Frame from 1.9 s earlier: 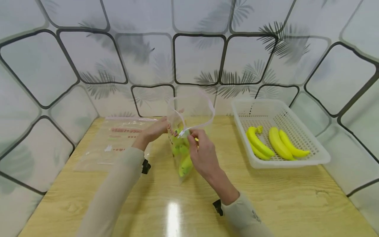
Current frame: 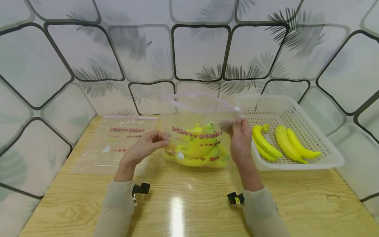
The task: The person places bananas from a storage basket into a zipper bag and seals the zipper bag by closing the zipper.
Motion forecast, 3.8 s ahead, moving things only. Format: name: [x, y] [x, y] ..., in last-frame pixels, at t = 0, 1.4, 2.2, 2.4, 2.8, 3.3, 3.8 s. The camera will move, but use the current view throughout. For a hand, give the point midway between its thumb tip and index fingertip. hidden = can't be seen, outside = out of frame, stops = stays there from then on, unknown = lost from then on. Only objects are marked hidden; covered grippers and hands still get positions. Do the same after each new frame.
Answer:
zipper bag filled with bananas: [197, 137] [195, 139] [197, 144] [201, 146] [199, 139] [197, 138] [196, 144]
left hand: [167, 139] [161, 131] [158, 118] [158, 117] [157, 117] [155, 113] [154, 114]
right hand: [235, 118] [236, 118] [240, 120] [245, 121] [242, 119] stops

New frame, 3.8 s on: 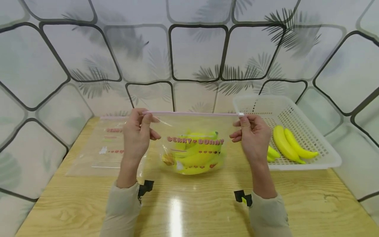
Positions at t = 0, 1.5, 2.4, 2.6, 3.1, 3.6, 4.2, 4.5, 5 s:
left hand: [151, 114] [232, 116] [223, 116] [220, 116] [216, 116] [214, 116] [202, 112] [198, 112] [187, 112]

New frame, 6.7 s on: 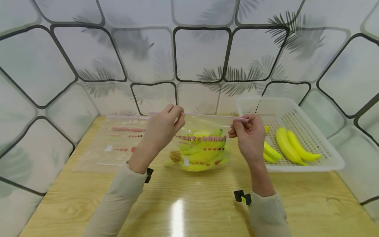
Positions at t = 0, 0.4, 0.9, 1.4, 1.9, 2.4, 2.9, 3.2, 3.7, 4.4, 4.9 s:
zipper bag filled with bananas: [199, 144] [201, 142] [202, 142] [204, 136] [205, 132] [205, 130] [203, 131] stops
left hand: [182, 115] [169, 113] [166, 115] [182, 129] [184, 130] [187, 133] [187, 131] [186, 133] [181, 129] stops
right hand: [237, 121] [239, 120] [240, 118] [230, 125] [221, 134] [215, 137] [212, 136] [211, 141] [212, 135] [215, 126] [211, 131]

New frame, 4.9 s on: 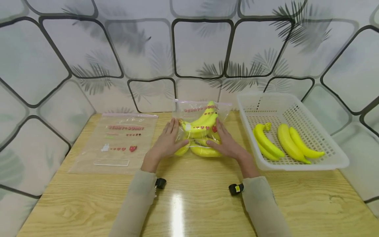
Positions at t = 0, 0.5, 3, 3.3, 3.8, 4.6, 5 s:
clear zipper bag with red print: [117, 142] [117, 142] [115, 155] [118, 152] [118, 151] [122, 150] [125, 149]
left hand: [182, 130] [172, 125] unknown

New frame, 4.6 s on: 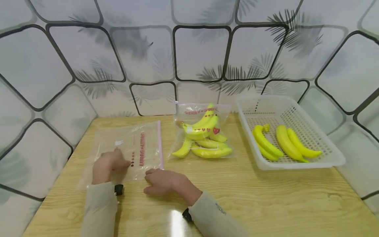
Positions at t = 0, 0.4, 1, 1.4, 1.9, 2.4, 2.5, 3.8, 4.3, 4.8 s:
clear zipper bag with red print: [126, 151] [127, 150] [128, 148] [128, 148] [128, 147] [125, 144] [126, 144] [172, 126] [156, 140] [163, 139]
left hand: [125, 160] [127, 157] [150, 158] [155, 161] [150, 160] [147, 146] [148, 147] [155, 131] [185, 140] [167, 126]
right hand: [148, 188] [145, 189] [146, 201] [160, 190] [173, 173] [170, 159] [170, 157] [202, 132] [196, 137] [199, 135]

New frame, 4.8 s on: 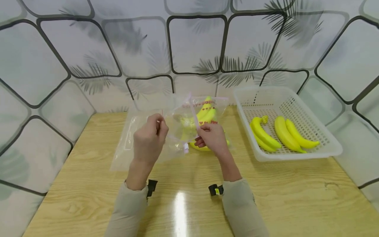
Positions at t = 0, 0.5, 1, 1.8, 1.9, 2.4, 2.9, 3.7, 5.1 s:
clear zipper bag with red print: [159, 134] [165, 138] [166, 139] stops
yellow banana bunch with stem: [263, 136] [263, 136] [263, 136] [260, 130] [260, 130] [254, 112] [214, 136] [204, 137] [196, 137]
left hand: [162, 121] [170, 122] [173, 123] [175, 126] [175, 124] [173, 124] [176, 125] stops
right hand: [196, 129] [197, 128] [239, 122] [262, 139] [262, 135] [259, 120] [230, 138] [215, 140] [207, 127]

